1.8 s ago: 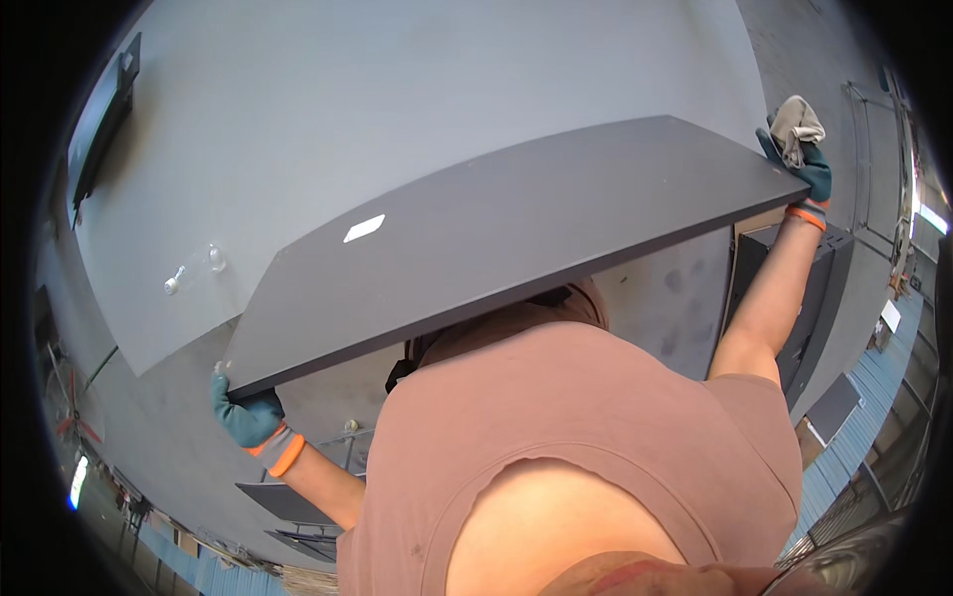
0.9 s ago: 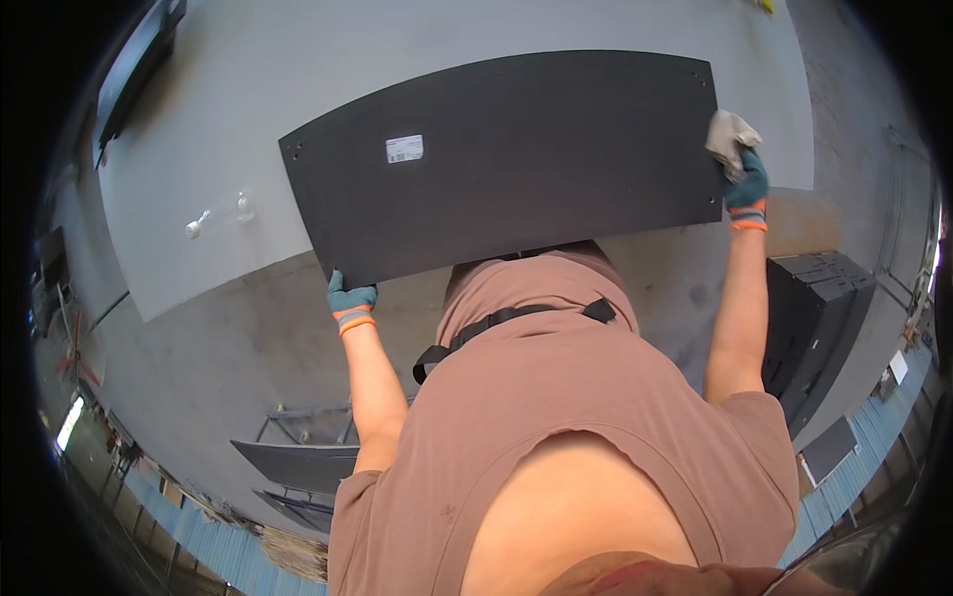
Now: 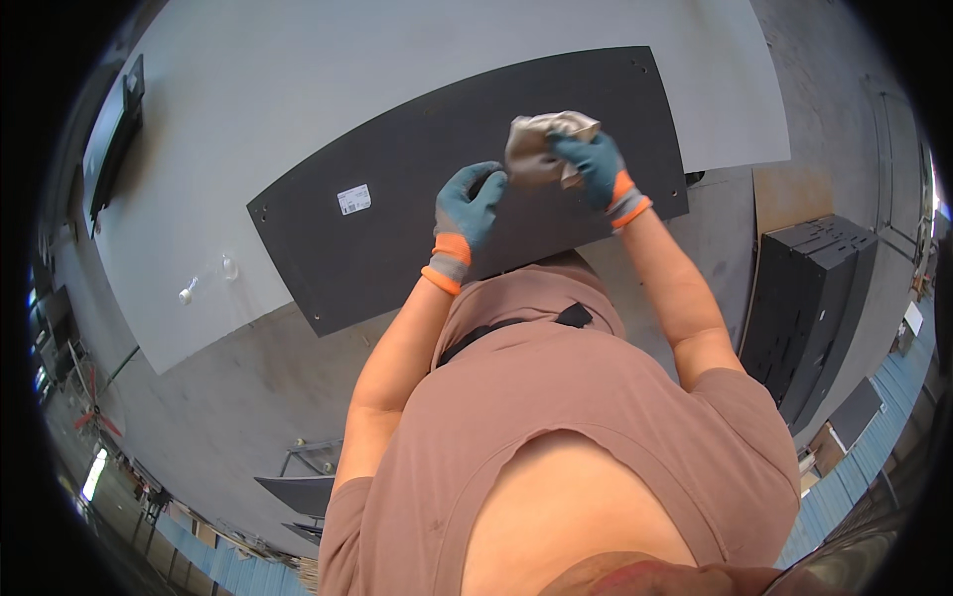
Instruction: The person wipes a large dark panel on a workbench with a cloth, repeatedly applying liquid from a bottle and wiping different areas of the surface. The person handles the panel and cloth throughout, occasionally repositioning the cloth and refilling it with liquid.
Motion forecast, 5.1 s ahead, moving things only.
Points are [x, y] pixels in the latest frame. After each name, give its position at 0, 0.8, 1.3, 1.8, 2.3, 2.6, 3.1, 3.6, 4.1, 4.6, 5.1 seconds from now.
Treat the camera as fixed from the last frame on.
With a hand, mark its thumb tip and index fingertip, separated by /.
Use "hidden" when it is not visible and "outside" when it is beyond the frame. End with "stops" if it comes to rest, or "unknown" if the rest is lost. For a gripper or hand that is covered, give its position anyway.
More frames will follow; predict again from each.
off-white wiping cloth: [545, 146] [586, 60] [285, 173] [316, 369] [349, 355] [310, 323] [505, 226] [668, 190] [330, 347] [329, 224] [735, 252]
left hand: [504, 177]/[499, 168] [346, 313]/[348, 307] [373, 305]/[367, 303] [389, 302]/[389, 288] [324, 369]/[340, 347] [317, 362]/[334, 345] [317, 316]/[325, 303] [315, 311]/[323, 300] [296, 320]/[320, 307] [311, 306]/[320, 297] [315, 299]/[325, 292]
right hand: [555, 136]/[546, 122] [567, 76]/[581, 50] [298, 184]/[274, 171] [312, 370]/[312, 360] [362, 345]/[344, 356] [333, 334]/[304, 332] [510, 244]/[494, 219] [652, 176]/[660, 176] [339, 348]/[327, 342] [341, 235]/[322, 225] [718, 237]/[723, 247]

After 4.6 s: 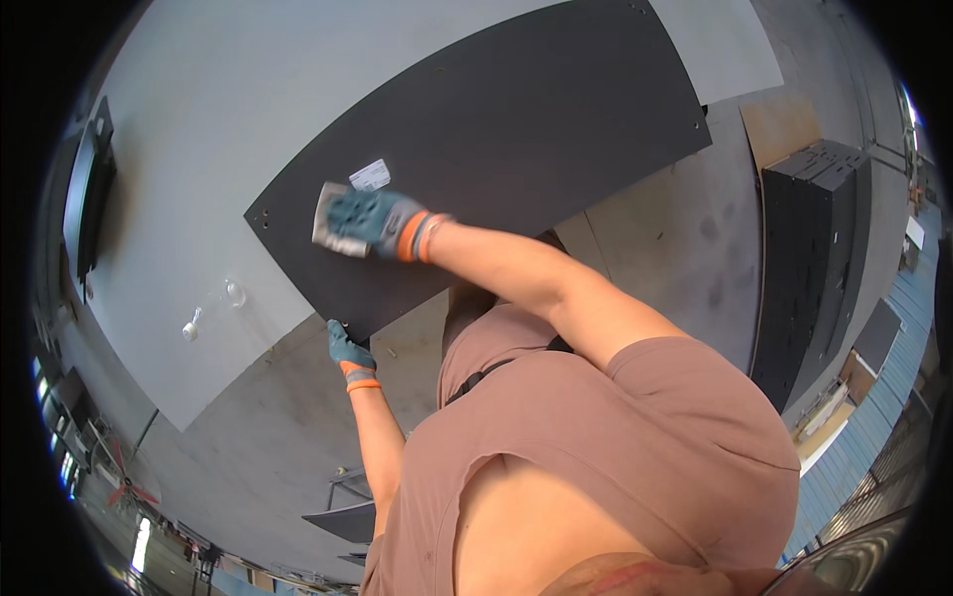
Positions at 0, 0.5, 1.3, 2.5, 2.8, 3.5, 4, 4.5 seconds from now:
off-white wiping cloth: [340, 219] [750, 182] [310, 229] [336, 204] stops
left hand: [332, 320]/[340, 309] [335, 312]/[344, 303] [320, 324]/[336, 298] [362, 316]/[371, 309] [366, 313]/[373, 308] stops
right hand: [356, 228]/[333, 220] [731, 170]/[737, 179] [325, 244]/[305, 232] [277, 183]/[282, 169] [274, 188]/[281, 171] stops

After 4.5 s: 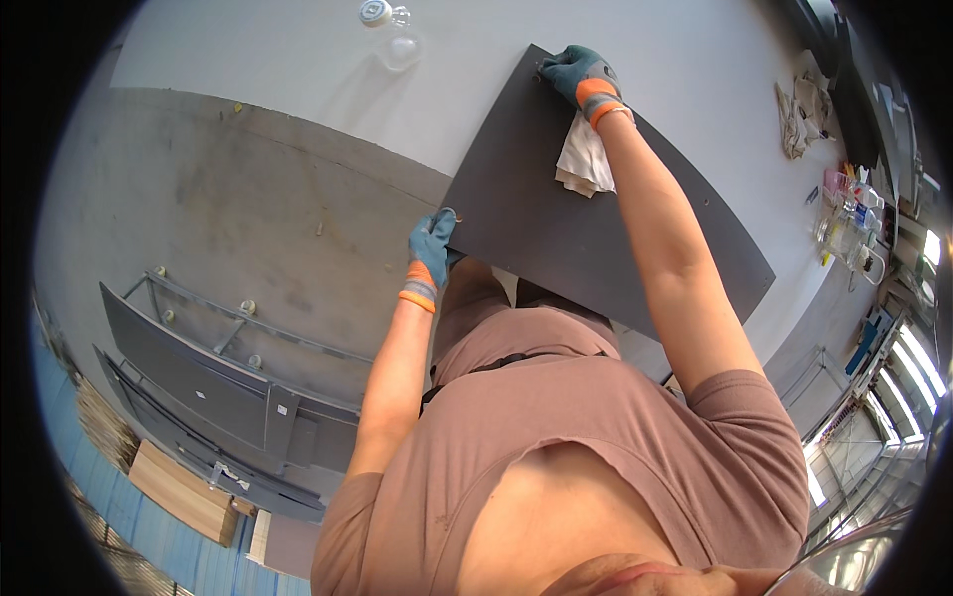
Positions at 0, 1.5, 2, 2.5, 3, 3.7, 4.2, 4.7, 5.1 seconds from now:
off-white wiping cloth: [584, 158] [584, 158] [584, 158] [584, 158] [584, 158] [598, 150] [514, 91] [432, 138] [441, 135]
left hand: [449, 210]/[453, 214] [454, 209]/[458, 213] [453, 209]/[458, 214] [455, 209]/[462, 213] [456, 208]/[459, 211] [472, 219]/[474, 218] [476, 220]/[478, 218] [459, 247]/[464, 246] [363, 268]/[368, 261]
right hand: [541, 66]/[552, 63] [544, 67]/[560, 65] [541, 62]/[557, 62] [543, 66]/[562, 66] [543, 60]/[561, 61] [577, 145]/[606, 111] [521, 112]/[518, 82] [442, 150]/[428, 123] [448, 153]/[445, 132]

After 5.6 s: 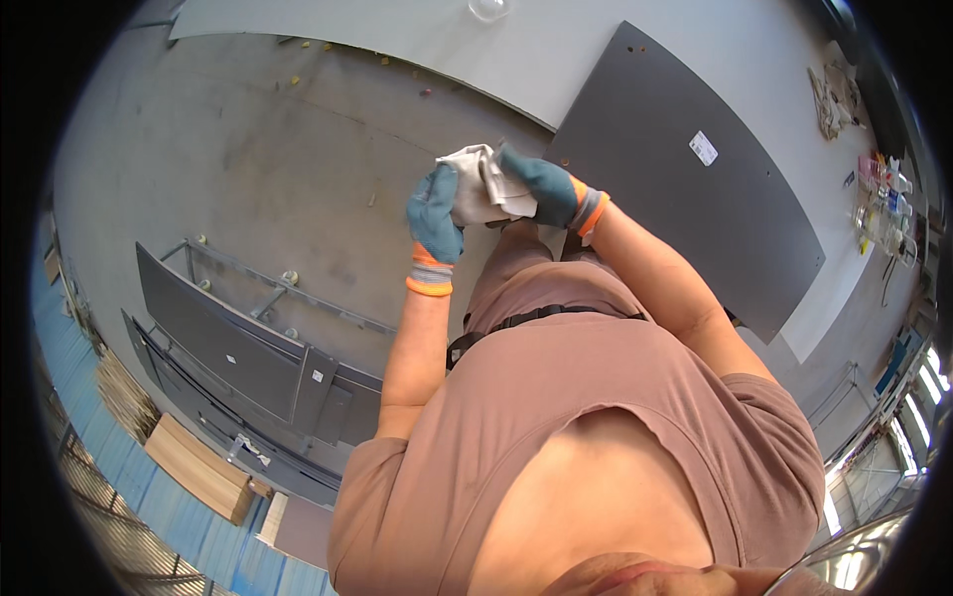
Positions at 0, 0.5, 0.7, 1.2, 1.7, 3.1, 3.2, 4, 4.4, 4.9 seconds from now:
off-white wiping cloth: [482, 185] [472, 214] [538, 178] [567, 174] [741, 277] [786, 243] [796, 286] [792, 256] [780, 250] [778, 247]
left hand: [439, 169]/[464, 162] [450, 186]/[463, 183] [452, 189]/[465, 194] [521, 152]/[529, 152] [524, 151]/[530, 149] [727, 149]/[725, 125] stops
right hand: [506, 144]/[472, 174] [490, 211]/[475, 204] [564, 199]/[561, 172] [584, 210]/[570, 193] [749, 284]/[756, 272] [790, 248]/[796, 238] [808, 284]/[809, 280] [801, 258]/[801, 253] [782, 250]/[785, 252] [780, 247]/[782, 249]

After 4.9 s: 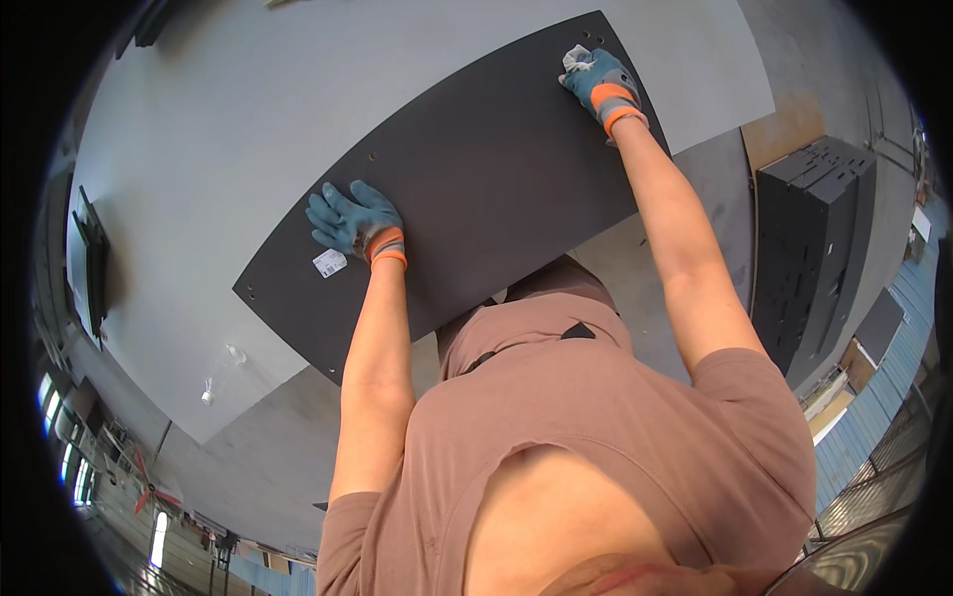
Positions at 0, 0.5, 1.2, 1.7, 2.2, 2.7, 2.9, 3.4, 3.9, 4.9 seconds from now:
off-white wiping cloth: [578, 60] [452, 91] [648, 15] [635, 17] [622, 19] [705, 224] [723, 150] [801, 117] [766, 73] [253, 181]
left hand: [358, 183]/[327, 185] [361, 181]/[328, 183] [353, 186]/[325, 186] [352, 185]/[325, 185] [342, 187]/[315, 187] [345, 184]/[317, 184] [342, 186]/[315, 186] [332, 192]/[306, 200] [471, 110]/[431, 106] [522, 95]/[480, 80]
right hand: [561, 77]/[570, 68] [449, 96]/[449, 85] [644, 19]/[636, 5] [723, 223]/[721, 216] [616, 29]/[612, 23] [715, 205]/[714, 197] [715, 154]/[714, 133] [792, 105]/[792, 105] [757, 77]/[755, 67] [258, 178]/[251, 176]

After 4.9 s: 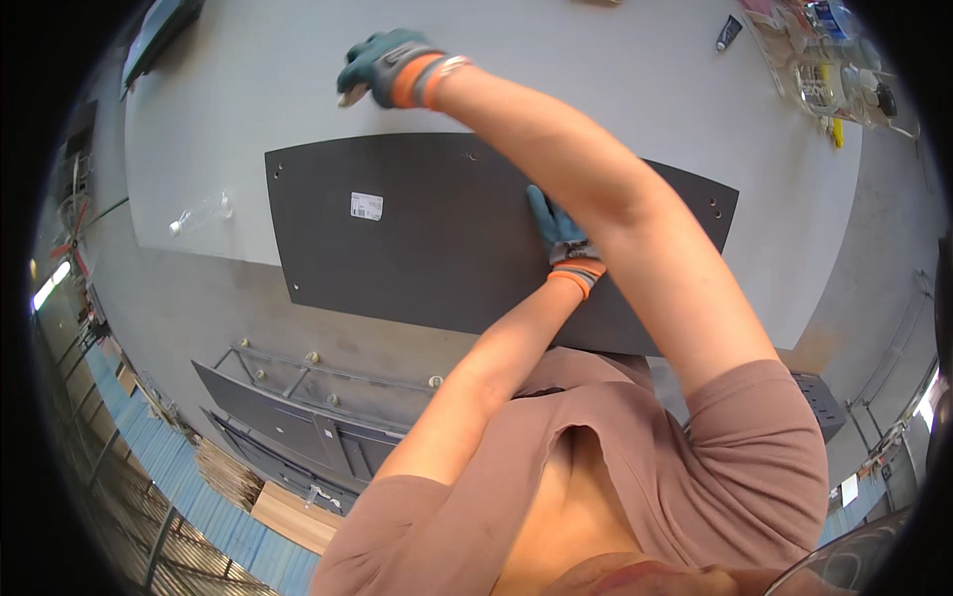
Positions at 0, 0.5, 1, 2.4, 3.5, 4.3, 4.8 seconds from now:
off-white wiping cloth: [353, 94] [594, 112] [819, 326] [357, 310] [329, 315] [263, 284] [266, 242]
left hand: [616, 205]/[597, 167] [606, 201]/[590, 171] [589, 194]/[578, 163] [344, 318]/[333, 312] [310, 323]/[330, 304] [256, 276]/[257, 270] [251, 217]/[228, 220]
right hand: [358, 96]/[354, 87] [611, 136]/[601, 134] [818, 325]/[829, 322] [373, 316]/[357, 312] [326, 319]/[317, 304] [255, 281]/[254, 258] [267, 245]/[269, 232]

